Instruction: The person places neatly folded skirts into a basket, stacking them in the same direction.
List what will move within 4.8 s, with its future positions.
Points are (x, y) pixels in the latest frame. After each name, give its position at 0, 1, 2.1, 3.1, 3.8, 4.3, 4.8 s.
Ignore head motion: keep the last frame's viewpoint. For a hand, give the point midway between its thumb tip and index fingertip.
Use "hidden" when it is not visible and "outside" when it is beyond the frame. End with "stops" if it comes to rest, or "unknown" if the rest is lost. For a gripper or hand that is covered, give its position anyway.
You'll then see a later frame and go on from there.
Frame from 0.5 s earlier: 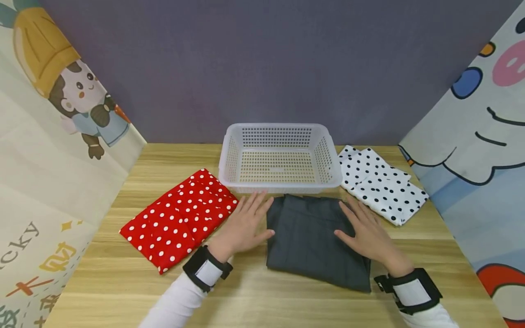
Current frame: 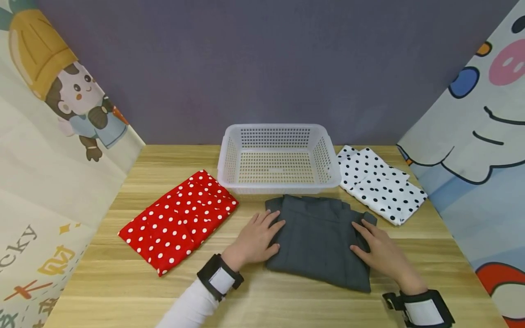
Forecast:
dark gray folded skirt: (318, 241) (304, 240) (282, 239) stops
left hand: (284, 235) (269, 244) (249, 246) (245, 229) (246, 229) stops
right hand: (356, 237) (337, 237) (315, 233) (324, 226) (319, 226) stops

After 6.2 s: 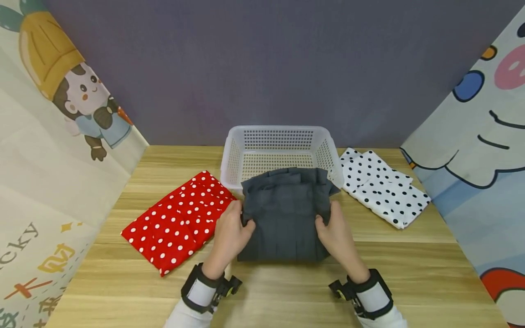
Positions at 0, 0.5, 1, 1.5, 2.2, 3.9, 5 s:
dark gray folded skirt: (286, 216) (287, 190) (286, 164) (286, 146) (284, 147) (280, 163) (279, 164)
left hand: (250, 216) (250, 190) (248, 161) (251, 140) (254, 142) (254, 162) (255, 173)
right hand: (326, 211) (327, 185) (327, 156) (324, 137) (317, 137) unknown

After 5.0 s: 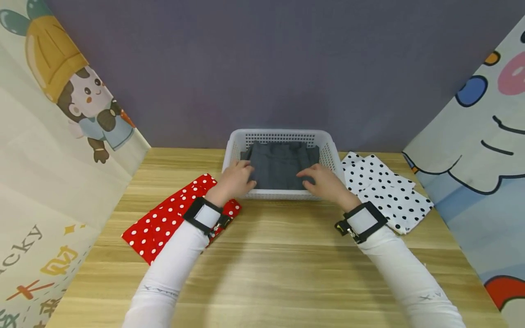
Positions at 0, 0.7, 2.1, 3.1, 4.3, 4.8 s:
red polka dot folded skirt: (177, 220) (177, 220) (182, 223) (190, 242) (246, 247) (257, 247)
left hand: (256, 176) (256, 206) (197, 227) (198, 258) (254, 264) (253, 256)
right hand: (303, 179) (304, 206) (294, 229) (284, 233) (276, 250) (287, 250)

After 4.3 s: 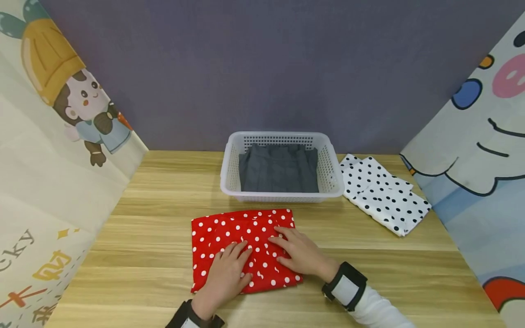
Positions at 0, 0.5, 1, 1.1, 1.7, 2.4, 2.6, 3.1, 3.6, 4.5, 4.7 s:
red polka dot folded skirt: (245, 251) (257, 250) (271, 247) (273, 247) (279, 245) stops
left hand: (253, 267) (253, 259) (238, 245) (241, 245) (248, 244) (241, 235) stops
right hand: (275, 253) (287, 252) (302, 251) (305, 250) (314, 245) (323, 230) (323, 232) stops

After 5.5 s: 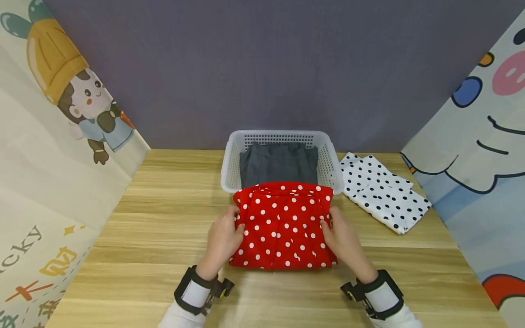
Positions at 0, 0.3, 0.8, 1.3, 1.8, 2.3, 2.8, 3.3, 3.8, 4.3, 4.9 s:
red polka dot folded skirt: (283, 227) (284, 214) (284, 203) (284, 187) (284, 168) (285, 150) (285, 152) (283, 158) (282, 162) (283, 166) (281, 167)
left hand: (243, 219) (244, 207) (245, 195) (244, 178) (244, 158) (246, 141) (248, 145) (250, 151) (252, 155) (253, 158) (252, 168)
right hand: (327, 220) (327, 208) (328, 194) (328, 177) (327, 158) (329, 141) (323, 142) (319, 149) (316, 153) (312, 157) (311, 160)

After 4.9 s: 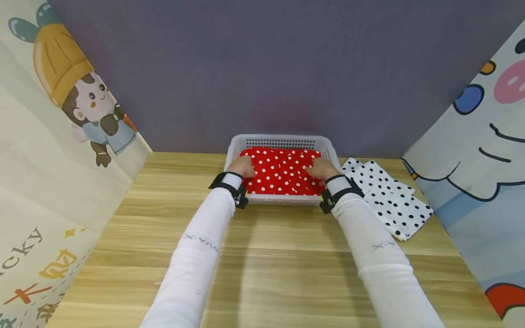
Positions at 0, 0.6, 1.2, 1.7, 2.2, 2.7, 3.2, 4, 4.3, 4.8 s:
white polka dot folded skirt: (385, 198) (385, 198) (385, 198) (385, 198) (386, 197) (387, 200) (389, 215) (387, 240) (381, 248) (354, 249)
left hand: (254, 172) (254, 167) (254, 178) (256, 193) (257, 217) (265, 231) (278, 238) (310, 247) (322, 251) (324, 259)
right hand: (312, 165) (312, 169) (342, 174) (363, 186) (368, 194) (367, 201) (376, 215) (378, 247) (369, 257) (343, 260)

